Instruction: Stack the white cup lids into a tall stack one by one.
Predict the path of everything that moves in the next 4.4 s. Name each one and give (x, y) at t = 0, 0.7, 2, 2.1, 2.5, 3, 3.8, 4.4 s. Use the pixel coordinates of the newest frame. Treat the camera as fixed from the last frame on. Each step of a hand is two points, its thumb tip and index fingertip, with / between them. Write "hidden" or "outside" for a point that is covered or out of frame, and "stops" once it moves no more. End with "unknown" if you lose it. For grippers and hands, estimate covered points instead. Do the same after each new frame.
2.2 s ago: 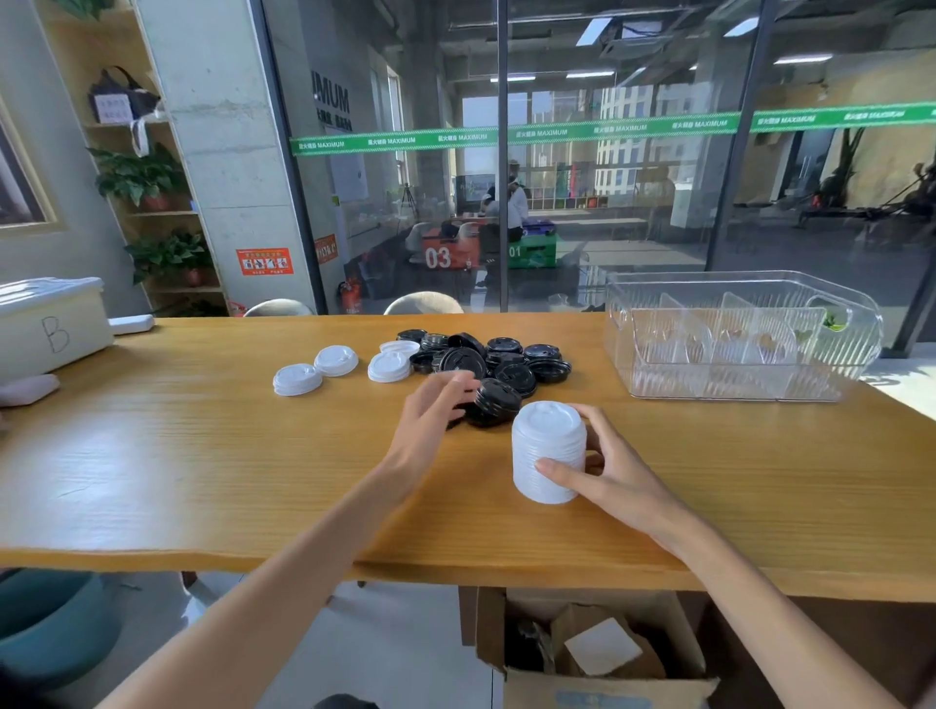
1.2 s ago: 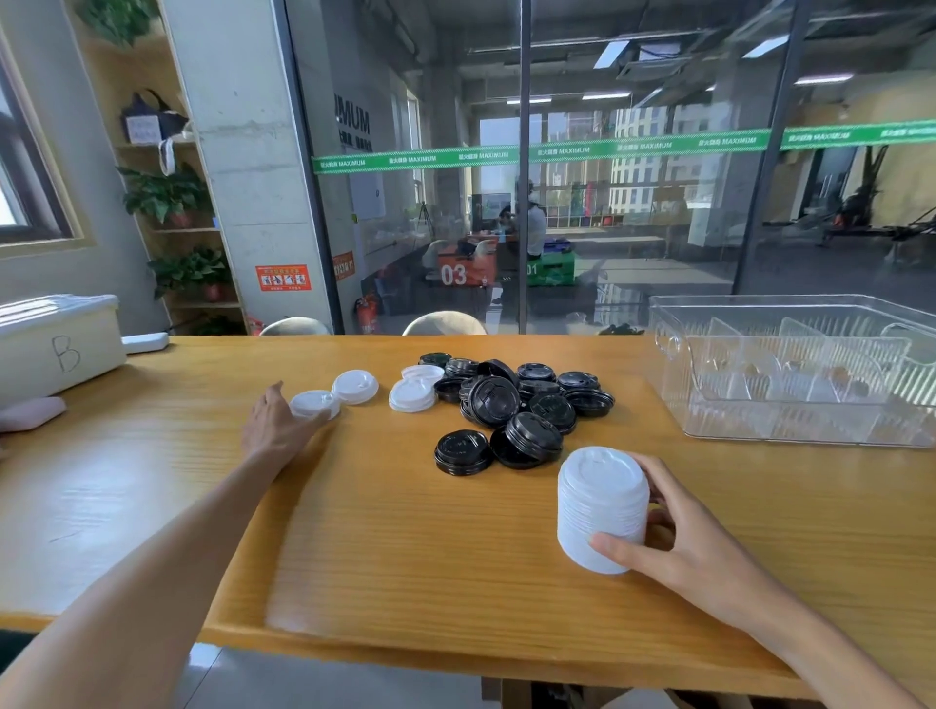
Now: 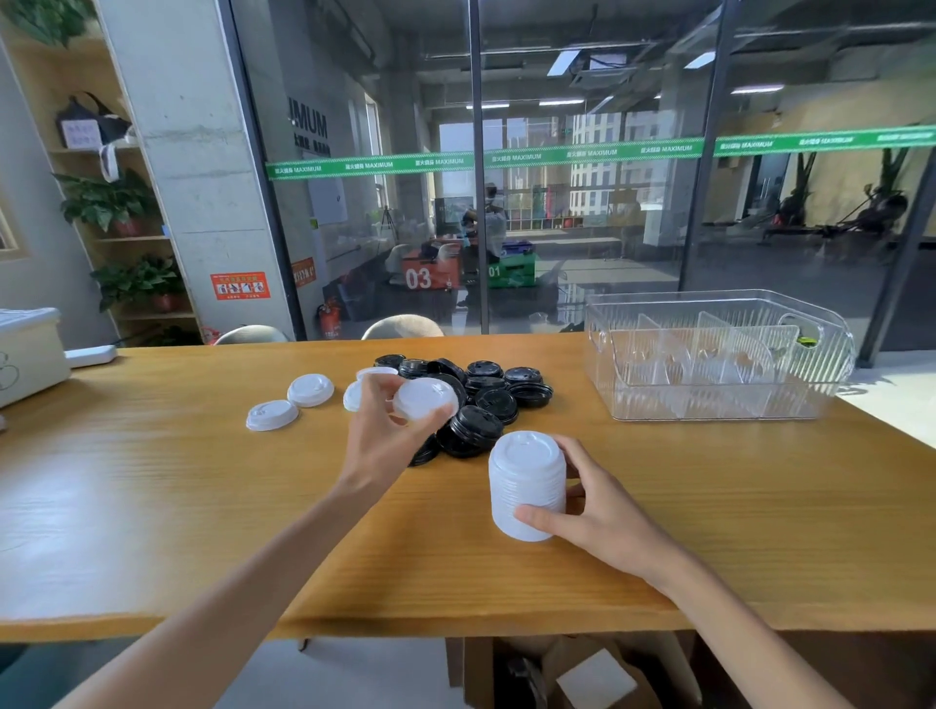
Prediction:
white cup lid: (424, 398) (492, 429) (530, 450) stops
left hand: (449, 407)/(407, 384) (539, 432)/(487, 401) (564, 476)/(521, 427) (564, 477)/(524, 430) (548, 451)/(526, 427) (544, 455)/(526, 435) (500, 420)/(505, 420) (316, 413)/(292, 409)
right hand: (517, 510)/(531, 438) (515, 508)/(534, 433) (518, 509)/(533, 447) (518, 510)/(533, 443) (519, 488)/(536, 418) (519, 493)/(533, 430) (519, 498)/(534, 433) (520, 507)/(535, 437)

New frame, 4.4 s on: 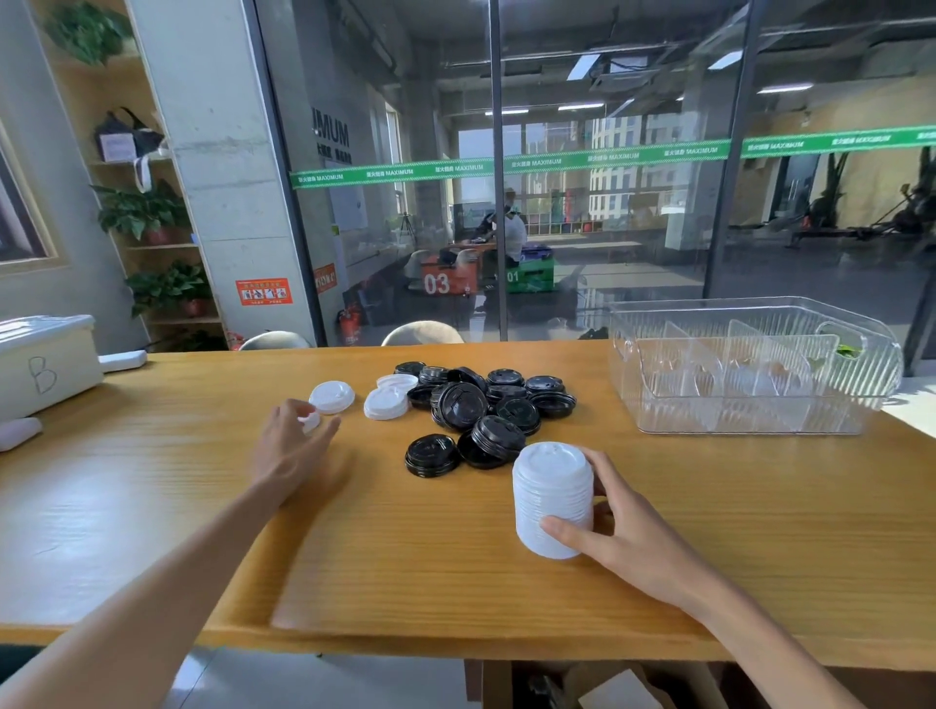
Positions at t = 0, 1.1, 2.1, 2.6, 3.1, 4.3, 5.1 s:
white cup lid: (307, 420) (305, 423) (406, 388) (554, 452) (556, 460) stops
left hand: (337, 422)/(313, 416) (321, 426)/(295, 430) (418, 403)/(383, 359) (555, 468)/(532, 415) (555, 478)/(545, 434) (544, 460)/(545, 446) (548, 462)/(544, 448)
right hand: (545, 524)/(559, 451) (544, 521)/(559, 450) (543, 520)/(558, 449) (547, 521)/(560, 462) (549, 510)/(578, 422) (561, 467)/(562, 451) (573, 461)/(560, 437)

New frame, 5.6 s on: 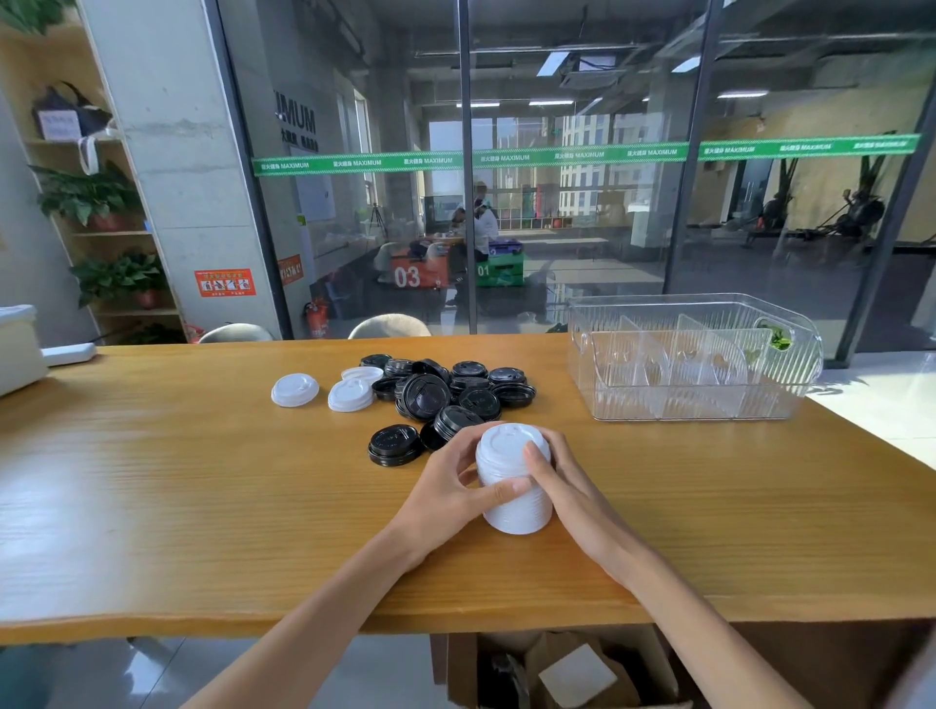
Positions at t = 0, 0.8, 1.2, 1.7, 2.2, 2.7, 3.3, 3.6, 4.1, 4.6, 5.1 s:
white cup lid: (350, 395) (350, 395) (350, 395) (350, 395) (351, 391) (352, 389) (379, 367) (465, 407) (503, 446) stops
left hand: (528, 478)/(509, 425) (527, 476)/(516, 429) (520, 464)/(519, 430) (505, 441)/(504, 414) (380, 385)/(375, 391) (371, 394)/(324, 373) (396, 371)/(365, 361) (480, 407)/(460, 388) (540, 455)/(493, 431) (547, 454)/(483, 442) (541, 454)/(495, 437)
right hand: (528, 445)/(515, 434) (520, 459)/(512, 438) (506, 503)/(512, 443) (500, 504)/(512, 440) (497, 508)/(512, 442) (497, 506)/(511, 441) stops

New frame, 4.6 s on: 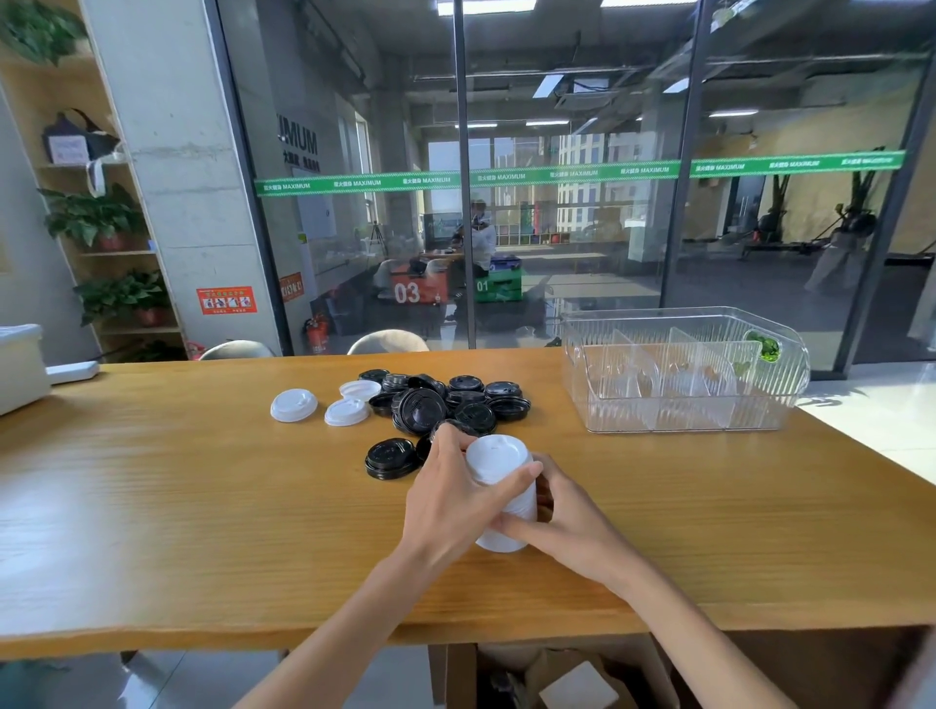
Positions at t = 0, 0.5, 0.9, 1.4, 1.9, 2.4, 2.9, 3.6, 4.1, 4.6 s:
white cup lid: (347, 412) (347, 412) (347, 412) (347, 412) (347, 412) (348, 410) (348, 408) (351, 407) (452, 409) (494, 451)
left hand: (538, 464)/(476, 453) (532, 465)/(488, 448) (491, 440)/(491, 446) (476, 447)/(487, 452) (474, 445)/(481, 455) (375, 401)/(369, 413) (365, 414)/(324, 396) (373, 409)/(339, 400) (475, 407)/(450, 388) (539, 460)/(490, 433)
right hand: (485, 514)/(504, 458) (486, 511)/(503, 458) (514, 486)/(500, 472) (516, 453)/(507, 474) (534, 442)/(511, 452) (500, 472)/(502, 452) (478, 505)/(498, 451) stops

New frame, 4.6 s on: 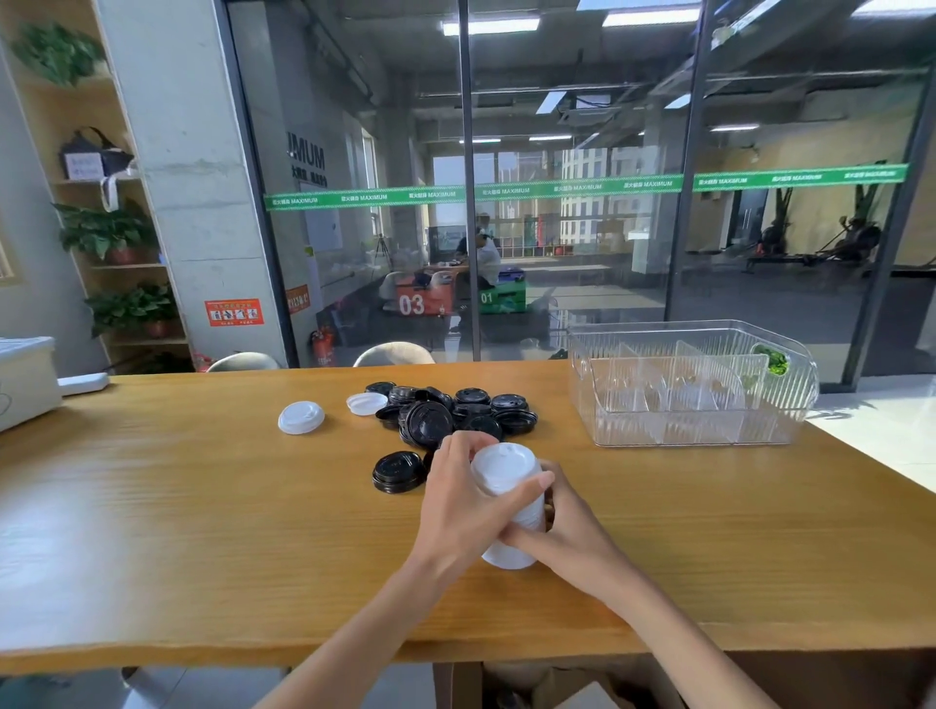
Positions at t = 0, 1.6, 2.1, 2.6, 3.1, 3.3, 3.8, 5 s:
left hand: (548, 475)/(499, 447) (487, 456)/(514, 456) (485, 457)/(511, 460) (478, 451)/(520, 448) (479, 461)/(518, 457) (482, 462)/(521, 454) (480, 459)/(519, 454) (322, 431)/(281, 407)

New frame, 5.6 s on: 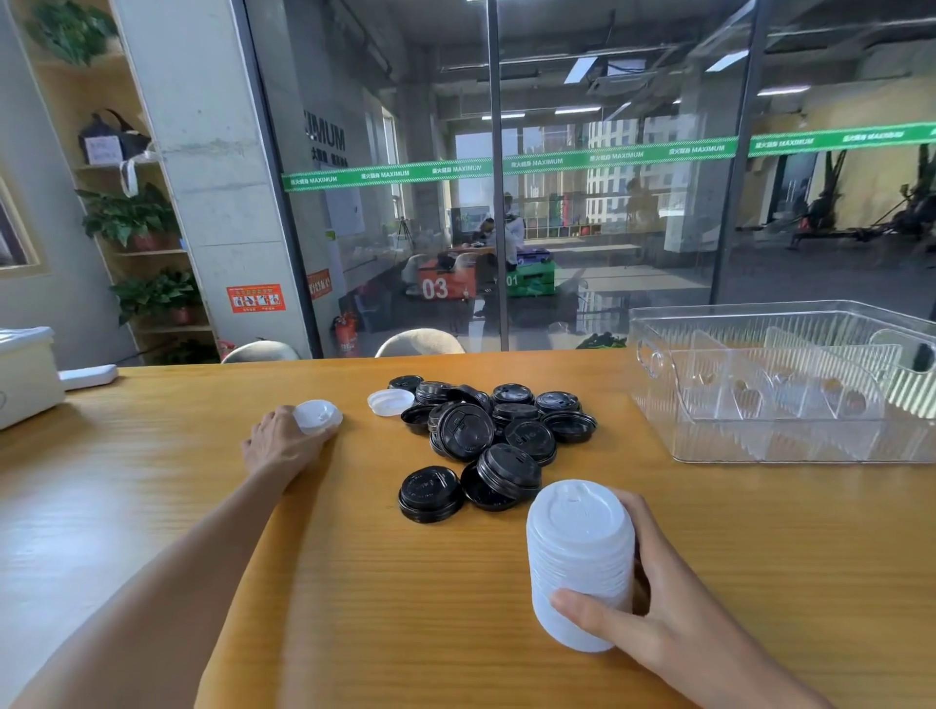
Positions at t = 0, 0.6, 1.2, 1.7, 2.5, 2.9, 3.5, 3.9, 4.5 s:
white cup lid: (316, 417) (328, 396) (502, 439) (588, 528) (608, 536) (605, 537) (610, 542) (578, 526) (575, 529)
left hand: (339, 418)/(291, 414) (355, 396)/(306, 386) (531, 441)/(484, 389) (629, 518)/(542, 487) (600, 545)/(570, 447) (643, 545)/(572, 480) (658, 541)/(577, 481) (625, 567)/(563, 481) (614, 579)/(558, 479)
right hand: (558, 607)/(576, 495) (556, 606)/(577, 496) (557, 602)/(577, 503) (556, 601)/(579, 500) (554, 596)/(579, 501) (557, 600)/(581, 505) (585, 597)/(593, 479) (614, 505)/(578, 475) (584, 531)/(568, 481)

